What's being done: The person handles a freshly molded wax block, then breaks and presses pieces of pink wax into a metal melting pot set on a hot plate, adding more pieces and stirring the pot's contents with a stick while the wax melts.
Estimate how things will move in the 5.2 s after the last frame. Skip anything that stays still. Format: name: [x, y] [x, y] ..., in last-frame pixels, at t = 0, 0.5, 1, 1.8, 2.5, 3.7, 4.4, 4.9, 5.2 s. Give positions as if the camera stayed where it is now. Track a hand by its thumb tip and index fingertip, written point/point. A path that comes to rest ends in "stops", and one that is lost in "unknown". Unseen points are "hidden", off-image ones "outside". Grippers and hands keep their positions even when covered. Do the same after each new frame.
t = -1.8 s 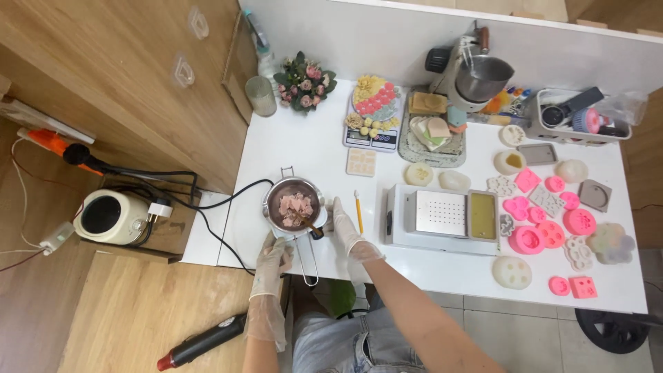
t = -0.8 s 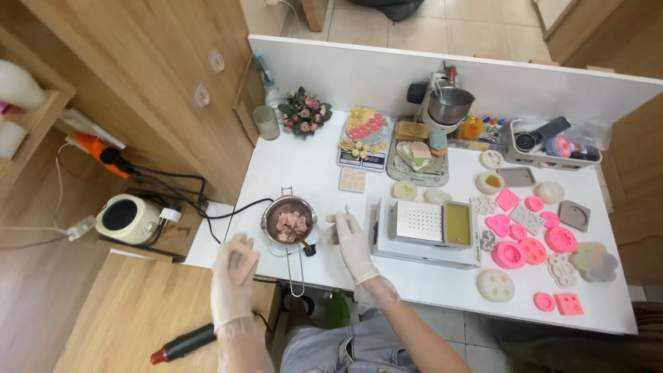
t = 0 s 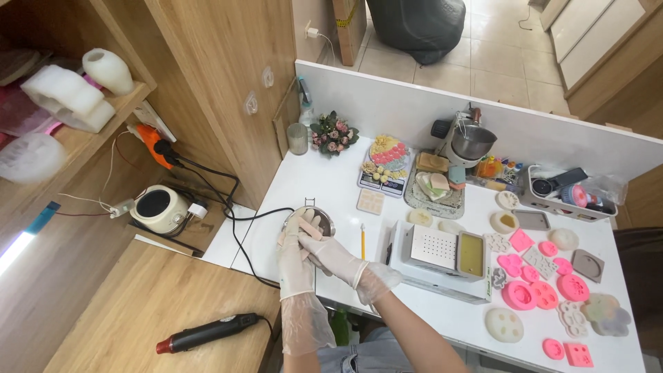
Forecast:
pale pink wax block: [309, 227] [303, 225] [298, 217] [312, 196] [320, 189] hidden hidden [305, 201] [315, 200]
left hand: [293, 220]/[303, 211] [286, 216]/[294, 208] [285, 207]/[289, 204] [276, 200]/[296, 193] [286, 193]/[302, 204] [299, 185]/[307, 189] [309, 198]/[317, 208] [301, 202]/[309, 210] [288, 209]/[297, 217]
right hand: [301, 236]/[299, 221] [295, 234]/[291, 223] [291, 222]/[287, 213] [319, 195]/[313, 216] [318, 196]/[317, 194] [306, 179]/[304, 189] [306, 196]/[304, 204] [307, 197]/[310, 200] [303, 200]/[311, 208]

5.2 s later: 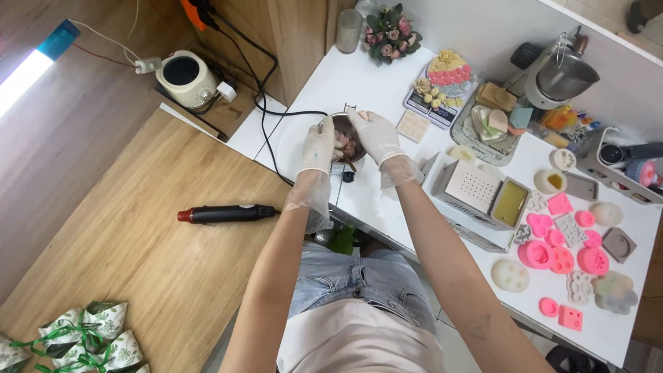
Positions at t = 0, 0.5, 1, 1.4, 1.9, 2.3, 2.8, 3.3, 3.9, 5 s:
pale pink wax block: [362, 116] [369, 112] [363, 113] [361, 118] [353, 121] [365, 118] [356, 116] [354, 115] [354, 124] [350, 130]
left hand: [329, 119]/[334, 131] [334, 121]/[344, 125] [345, 116]/[350, 139] [345, 118]/[349, 137] [338, 121]/[342, 140] [334, 118]/[340, 137] [341, 106]/[349, 132] [343, 117]/[346, 134] [340, 123]/[342, 135] [337, 126]/[335, 141]
right hand: [350, 113]/[353, 124] [358, 107]/[356, 121] [353, 108]/[351, 117] [351, 113]/[348, 132] [345, 119]/[345, 131] [357, 113]/[359, 127] [347, 117]/[350, 122] [348, 113]/[345, 135] [345, 118]/[343, 137] [343, 128]/[344, 135]

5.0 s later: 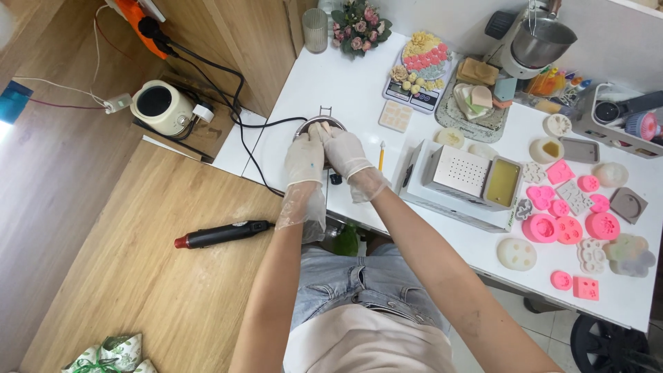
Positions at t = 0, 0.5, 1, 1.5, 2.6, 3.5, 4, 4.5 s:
left hand: [310, 125]/[312, 141] [308, 124]/[316, 151] [311, 123]/[325, 133] [316, 122]/[324, 131] [314, 128]/[320, 149] [305, 124]/[315, 144] [290, 136]/[298, 133] [299, 124]/[300, 130]
right hand: [318, 127]/[321, 133] [324, 127]/[332, 136] [330, 110]/[322, 138] [325, 110]/[327, 132] [322, 126]/[326, 148] [320, 120]/[322, 146] [307, 122]/[310, 137] [310, 131]/[310, 123]

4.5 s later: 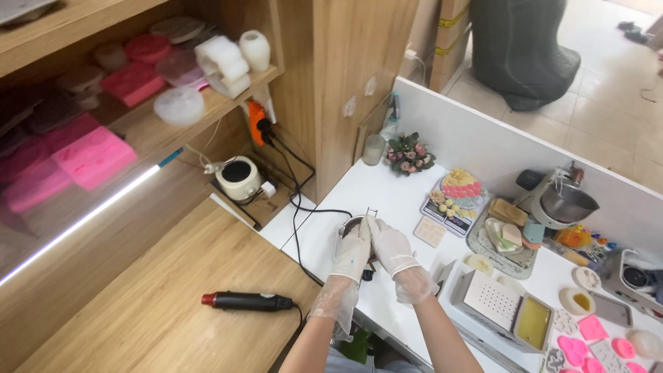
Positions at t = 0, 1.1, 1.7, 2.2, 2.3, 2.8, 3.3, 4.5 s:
left hand: [367, 218]/[363, 223] [366, 215]/[369, 232] [375, 218]/[369, 235] [376, 219]/[361, 242] [375, 220]/[361, 243] [376, 209]/[361, 231] [348, 203]/[363, 218] [374, 213]/[369, 226]
right hand: [373, 225]/[374, 219] [368, 222]/[363, 236] [373, 223]/[368, 237] [369, 227]/[364, 239] [369, 229]/[362, 237] [373, 220]/[373, 229] [375, 222]/[383, 224] [376, 214]/[374, 226]

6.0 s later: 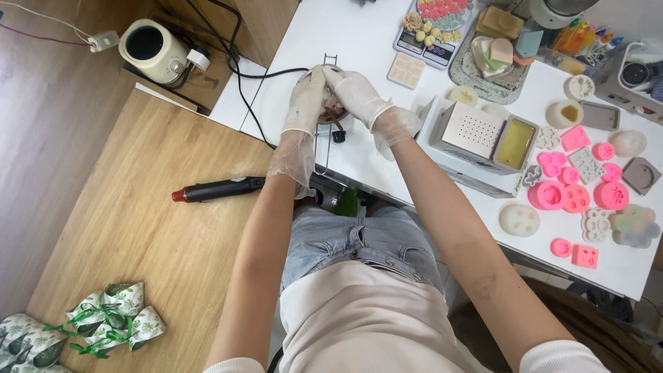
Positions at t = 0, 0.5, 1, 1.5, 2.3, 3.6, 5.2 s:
left hand: [317, 67]/[330, 84] [316, 75]/[320, 90] [314, 84]/[314, 91] [323, 100]/[324, 103] [268, 157]/[275, 157] [288, 180]/[295, 179] unknown
right hand: [323, 69]/[323, 94] [323, 73]/[327, 91] [333, 84]/[342, 99] [339, 106]/[345, 106] [367, 173]/[368, 164] [360, 172]/[365, 171] [332, 170]/[335, 165]

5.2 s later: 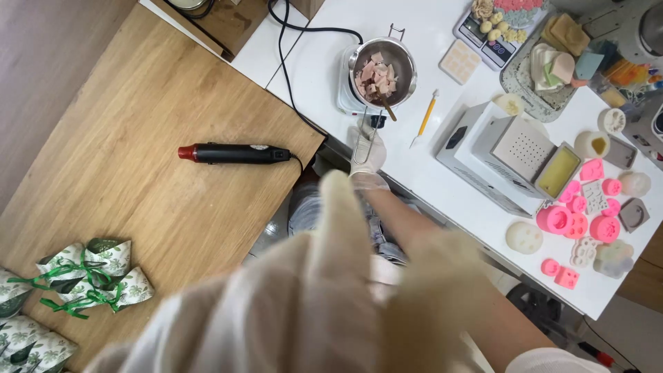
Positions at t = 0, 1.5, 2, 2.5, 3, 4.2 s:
right hand: [356, 134]/[358, 128] [443, 88]/[443, 87] [417, 68]/[415, 71] [446, 130]/[437, 130] [450, 135]/[440, 138] [471, 153]/[459, 153]

